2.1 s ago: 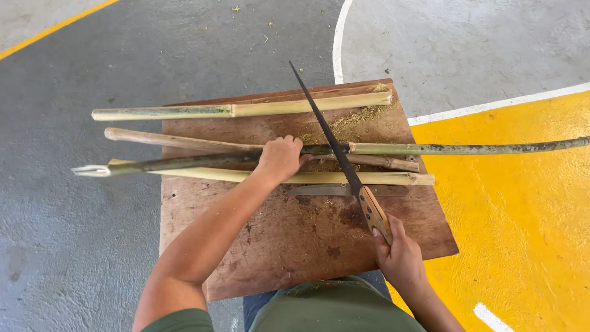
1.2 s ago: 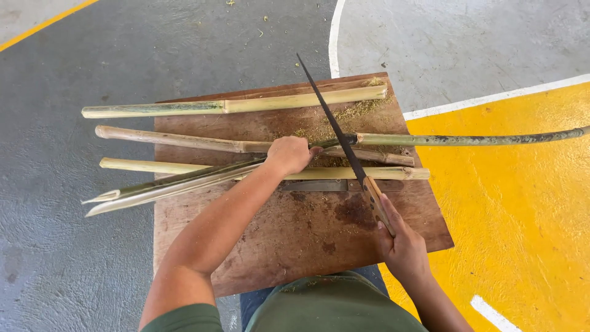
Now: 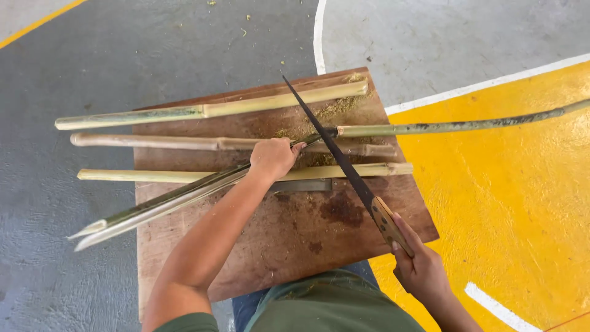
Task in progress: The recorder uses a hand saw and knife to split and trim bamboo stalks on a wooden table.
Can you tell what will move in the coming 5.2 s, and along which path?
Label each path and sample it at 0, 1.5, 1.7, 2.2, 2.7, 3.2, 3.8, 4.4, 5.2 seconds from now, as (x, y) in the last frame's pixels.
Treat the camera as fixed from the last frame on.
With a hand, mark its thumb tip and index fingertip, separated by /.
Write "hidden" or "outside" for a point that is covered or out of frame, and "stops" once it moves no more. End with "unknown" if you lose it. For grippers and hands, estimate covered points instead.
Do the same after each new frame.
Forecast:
hand saw with wooden handle: (352, 175) (360, 127) (364, 123) (364, 150) (422, 153) (451, 155) (446, 165) (457, 160) (437, 214)
long mottled green bamboo stalk: (360, 131) (372, 102) (375, 106) (381, 128) (429, 119) (449, 117) (448, 113) (437, 116) (388, 82)
wide pale split bamboo strip: (180, 201) (202, 153) (205, 158) (208, 186) (254, 153) (286, 147) (287, 147) (287, 139) (267, 200)
left hand: (305, 142)/(285, 152) (323, 111)/(299, 123) (324, 115)/(301, 128) (332, 137)/(307, 156) (383, 134)/(365, 134) (403, 127)/(381, 133) (403, 122)/(379, 129) (397, 127)/(382, 124) (333, 91)/(325, 83)
right hand: (394, 247)/(396, 217) (388, 205)/(394, 177) (390, 197)/(397, 169) (396, 223)/(400, 194) (441, 222)/(451, 197) (458, 222)/(466, 201) (454, 235)/(466, 217) (466, 225)/(478, 206) (486, 276)/(484, 255)

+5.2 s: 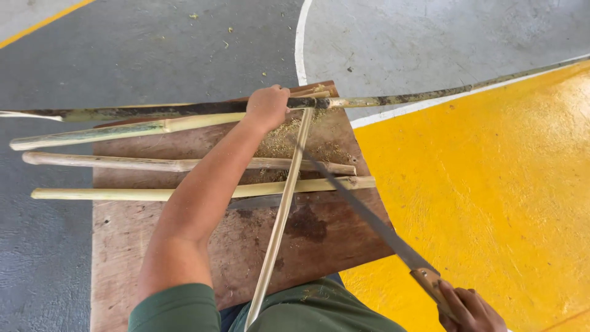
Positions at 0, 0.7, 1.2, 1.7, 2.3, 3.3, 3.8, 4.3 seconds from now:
hand saw with wooden handle: (392, 240) (249, 236) (243, 246) stops
long mottled green bamboo stalk: (346, 102) (330, 118) (321, 135) (324, 129) (326, 126) (324, 127) (319, 127) (316, 130)
wide pale split bamboo strip: (281, 219) (281, 219) (281, 219) (281, 219) (202, 191) outside hidden hidden
left hand: (291, 110)/(283, 103) (278, 124)/(271, 119) (276, 143)/(273, 137) (233, 189)/(222, 183) (206, 160)/(197, 171) outside (36, 181)/(25, 177) (275, 135)/(269, 127)
right hand: (448, 304)/(445, 282) (311, 246)/(295, 227) (330, 145)/(326, 120) (330, 137)/(330, 122) (335, 130)/(335, 117) (331, 132)/(333, 120) (329, 135)/(328, 121) (327, 137)/(327, 124)

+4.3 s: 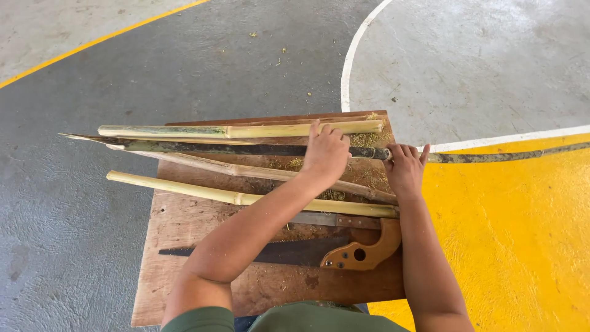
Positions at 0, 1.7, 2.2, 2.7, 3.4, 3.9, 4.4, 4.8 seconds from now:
long mottled green bamboo stalk: (380, 153) (453, 162) (444, 161) (451, 167) (453, 169) (450, 172) (437, 165) (442, 164)
thin pointed pale bamboo strip: hidden (231, 149) (231, 149) (231, 149) (211, 150) (222, 205) (186, 230) (157, 120)
right hand: (386, 161)/(389, 147) (380, 167)/(379, 150) (379, 165)/(378, 149) (378, 168)/(378, 152) (370, 165)/(377, 149) (360, 166)/(368, 150) (337, 152)/(347, 148) (342, 166)/(354, 155)

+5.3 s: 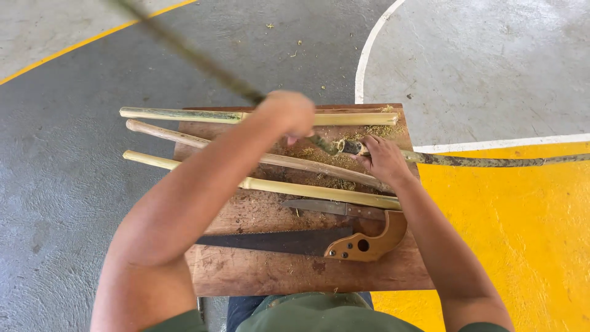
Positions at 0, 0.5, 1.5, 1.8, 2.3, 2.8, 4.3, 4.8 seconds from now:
hand saw with wooden handle: (306, 243) (306, 243) (306, 243) (306, 243) (306, 243) (305, 234) (512, 246) (416, 158)
long mottled green bamboo stalk: (456, 161) (454, 158) (444, 159) (441, 158) (452, 152) (486, 150) (433, 118) hidden
thin pointed pale bamboo strip: (221, 76) (228, 186) (101, 238) (85, 274) hidden hidden hidden hidden
left hand: (301, 137)/(290, 137) (288, 162)/(285, 177) (124, 204)/(121, 207) (97, 272)/(85, 278) (350, 145)/(355, 122) (342, 135)/(336, 143) (246, 92)/(232, 89) unknown
right hand: (352, 157)/(365, 144) (353, 156)/(366, 144) (352, 155)/(365, 140) (352, 153)/(363, 137) (358, 150)/(367, 125) (348, 268)/(341, 234) (549, 320)/(540, 304) (435, 225)/(452, 201)

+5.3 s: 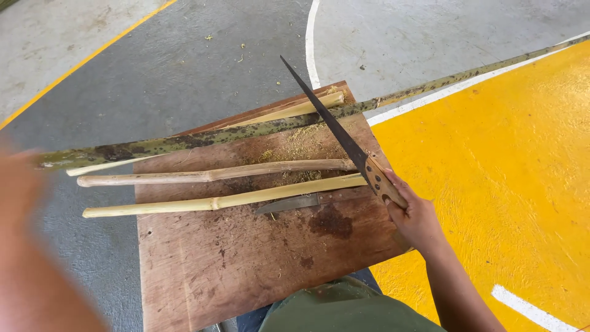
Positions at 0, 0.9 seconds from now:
hand saw with wooden handle: (353, 150) (384, 146)
right hand: (388, 202)/(388, 170) (409, 203)/(416, 176)

